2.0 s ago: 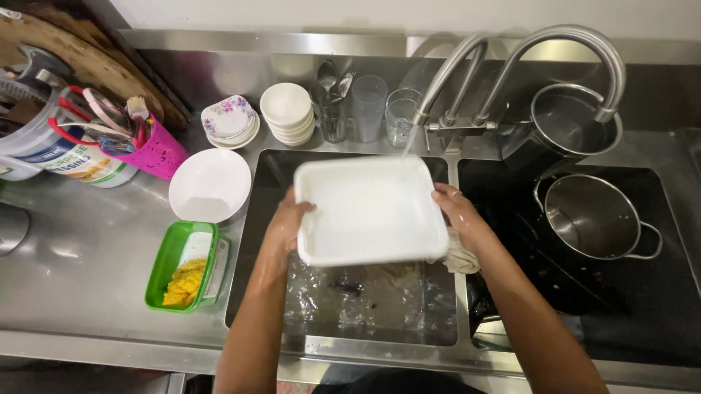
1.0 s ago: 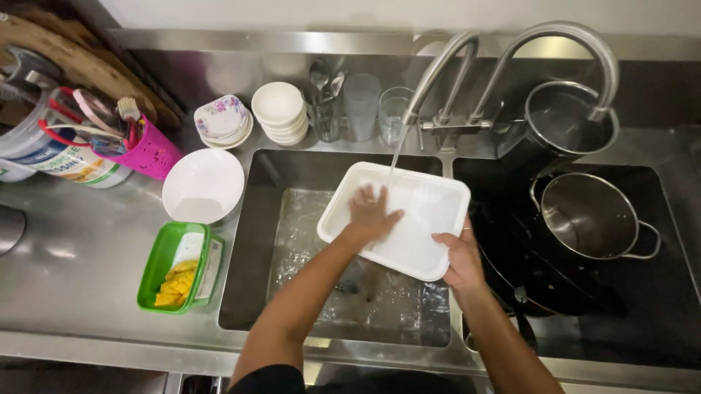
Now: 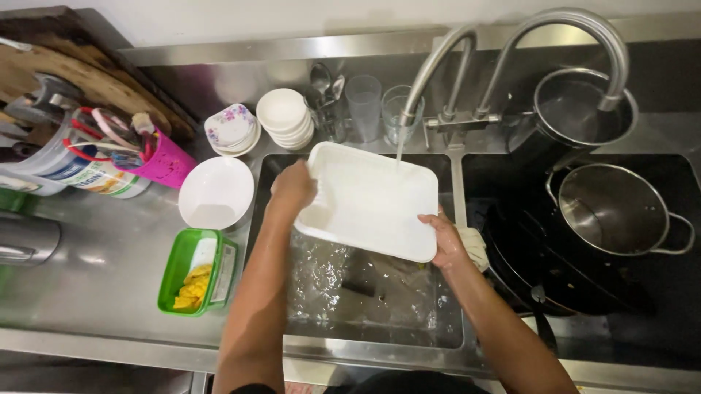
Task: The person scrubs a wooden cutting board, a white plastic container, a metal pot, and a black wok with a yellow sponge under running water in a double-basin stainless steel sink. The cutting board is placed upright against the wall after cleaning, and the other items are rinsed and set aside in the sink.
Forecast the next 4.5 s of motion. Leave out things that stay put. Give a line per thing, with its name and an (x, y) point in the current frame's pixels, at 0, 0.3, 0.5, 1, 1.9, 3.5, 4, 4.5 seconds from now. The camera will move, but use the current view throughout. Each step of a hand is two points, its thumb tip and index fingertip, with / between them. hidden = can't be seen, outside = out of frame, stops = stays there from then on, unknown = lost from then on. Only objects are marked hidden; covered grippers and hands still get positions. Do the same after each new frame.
white rectangular plastic container: (369, 202) (363, 186) (358, 174) (239, 151) (233, 197) (196, 204) stops
steel tap lever: (428, 124) (428, 124) (428, 124) (428, 124) (428, 124) (432, 129) (452, 112) (429, 114)
left hand: (309, 184)/(303, 162) (301, 202)/(294, 194) (287, 194)/(282, 191) (171, 175)/(140, 160) (156, 194)/(146, 182) (257, 253)/(252, 251) unknown
right hand: (421, 221)/(429, 199) (412, 189)/(420, 162) (397, 176)/(404, 152) (351, 220)/(350, 192) (272, 290)/(258, 276) (418, 139)/(421, 151) (444, 108)/(442, 128) (492, 113)/(495, 102)

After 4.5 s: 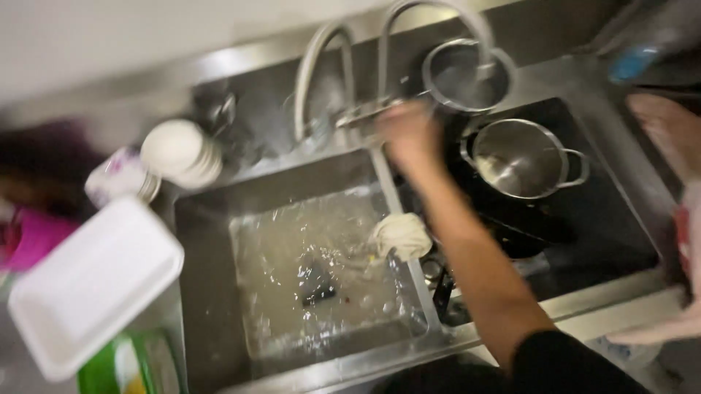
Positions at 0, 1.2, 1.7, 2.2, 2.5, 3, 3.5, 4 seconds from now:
green plastic soap tub: (129, 367) (325, 239) (462, 102) stops
yellow sponge: hidden (323, 262) (452, 116) (451, 113) (467, 100) (480, 175) (492, 241) (516, 231)
tall steel pail with wire handle: (467, 80) (628, 157) (571, 191) (561, 193) (560, 187) (536, 192) (524, 209) (522, 210)
left hand: (126, 363)/(103, 362) (294, 273)/(295, 258) (426, 108)/(426, 102) (440, 108)/(439, 108) (464, 91)/(461, 93) (541, 223)/(532, 218) (510, 219)/(504, 211) (516, 223)/(513, 218)
right hand: (392, 120)/(392, 110) (665, 186)/(669, 179) (603, 214)/(606, 202) (598, 208)/(600, 188) (603, 194)/(604, 163) (587, 195)/(579, 172) (577, 200)/(561, 181) (572, 201)/(563, 185)

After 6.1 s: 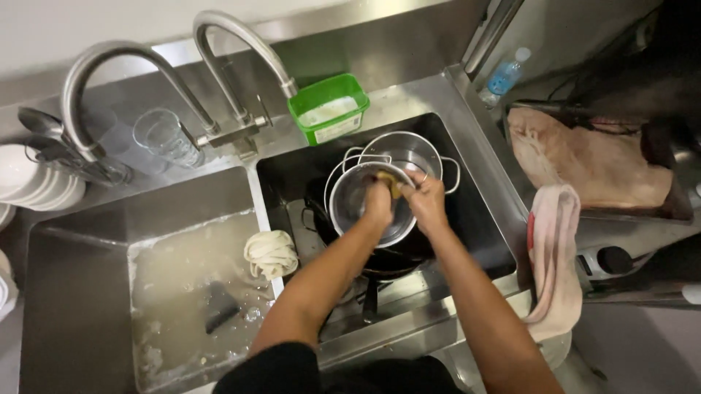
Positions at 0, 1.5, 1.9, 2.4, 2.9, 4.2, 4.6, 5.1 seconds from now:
yellow sponge: (389, 184) hidden (376, 154) (342, 168) (335, 139) (401, 201) hidden hidden
tall steel pail with wire handle: (370, 205) (397, 170) (391, 152) (439, 90) (443, 74) stops
two-handled steel stockpot: (403, 155) (403, 155) (403, 155) (403, 155) (403, 155) (376, 176) (390, 214) (385, 200)
left hand: (388, 181)/(394, 181) (351, 149)/(361, 146) (406, 178)/(401, 150) (353, 168)/(350, 162) (343, 140)/(343, 132) (402, 201)/(403, 193) (398, 212)/(402, 211) (410, 248)/(407, 238)
right hand: (400, 189)/(397, 174) (450, 158)/(443, 163) (428, 167)/(420, 165) (446, 100)/(446, 97) (420, 107)/(418, 76) (434, 164)/(437, 176) (436, 233)/(421, 235) (405, 262)/(394, 269)

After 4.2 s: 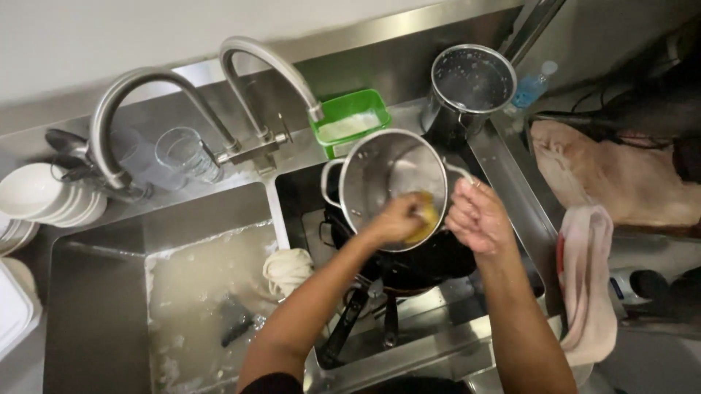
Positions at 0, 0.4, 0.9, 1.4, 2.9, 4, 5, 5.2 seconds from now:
yellow sponge: (422, 217) hidden hidden hidden (349, 268) (304, 207) hidden hidden
two-handled steel stockpot: (394, 189) (427, 335) (402, 299) (344, 318) (318, 251) (315, 250) (301, 266) (303, 267)
left hand: (423, 217)/(423, 209) (419, 229)/(423, 227) (432, 267)/(428, 255) (412, 273)/(408, 276) (345, 282)/(353, 278) (315, 234)/(324, 228) (388, 215)/(385, 207) (369, 215)/(365, 215)
right hand: (460, 183)/(464, 195) (467, 260)/(451, 262) (431, 288)/(419, 294) (411, 304)/(394, 306) (338, 177)/(335, 180) (319, 185)/(324, 188) (323, 190)/(318, 191) (325, 191)/(319, 190)

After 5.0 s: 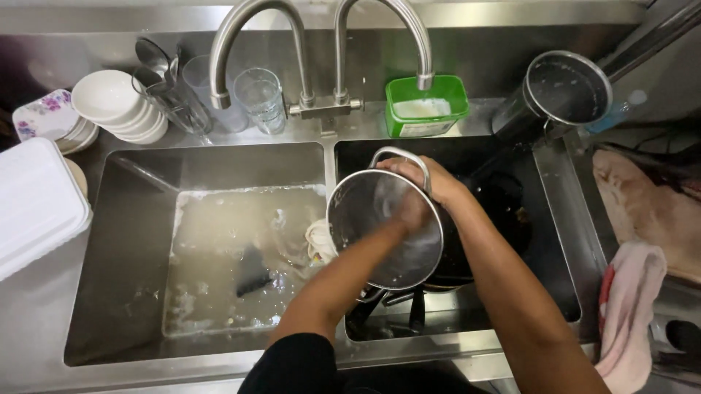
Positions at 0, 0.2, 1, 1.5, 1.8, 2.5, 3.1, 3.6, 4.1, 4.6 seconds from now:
yellow sponge: hidden hidden (389, 181) (384, 182) (395, 190) (402, 223) (408, 247) (387, 232) (363, 215) (416, 233)
left hand: (425, 210)/(423, 203) (406, 206)/(401, 205) (426, 193)/(434, 189) (383, 185)/(389, 179) (405, 216)/(400, 210) (393, 194)/(391, 187) (418, 232)/(411, 229) (374, 218)/(387, 202) (356, 220)/(353, 214) (412, 231)/(419, 219)

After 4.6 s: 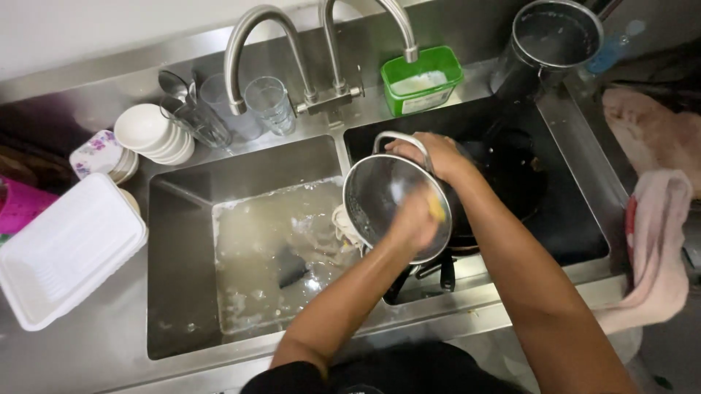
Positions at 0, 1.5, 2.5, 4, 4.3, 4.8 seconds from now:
yellow sponge: (435, 207) (407, 178) hidden (418, 156) (356, 156) (433, 175)
two-handled steel stockpot: (396, 208) (392, 209) (387, 189) (409, 218) (394, 215) (401, 205)
left hand: (431, 206)/(435, 193) (401, 183)/(404, 171) (458, 231)/(440, 207) (413, 180)/(419, 159) (368, 178)/(360, 158) (419, 197)/(422, 174)
right hand: (392, 147)/(390, 150) (394, 150)/(390, 147) (395, 125)/(399, 130) (454, 154)/(458, 173) (445, 154)/(451, 174) (448, 145)/(443, 152)

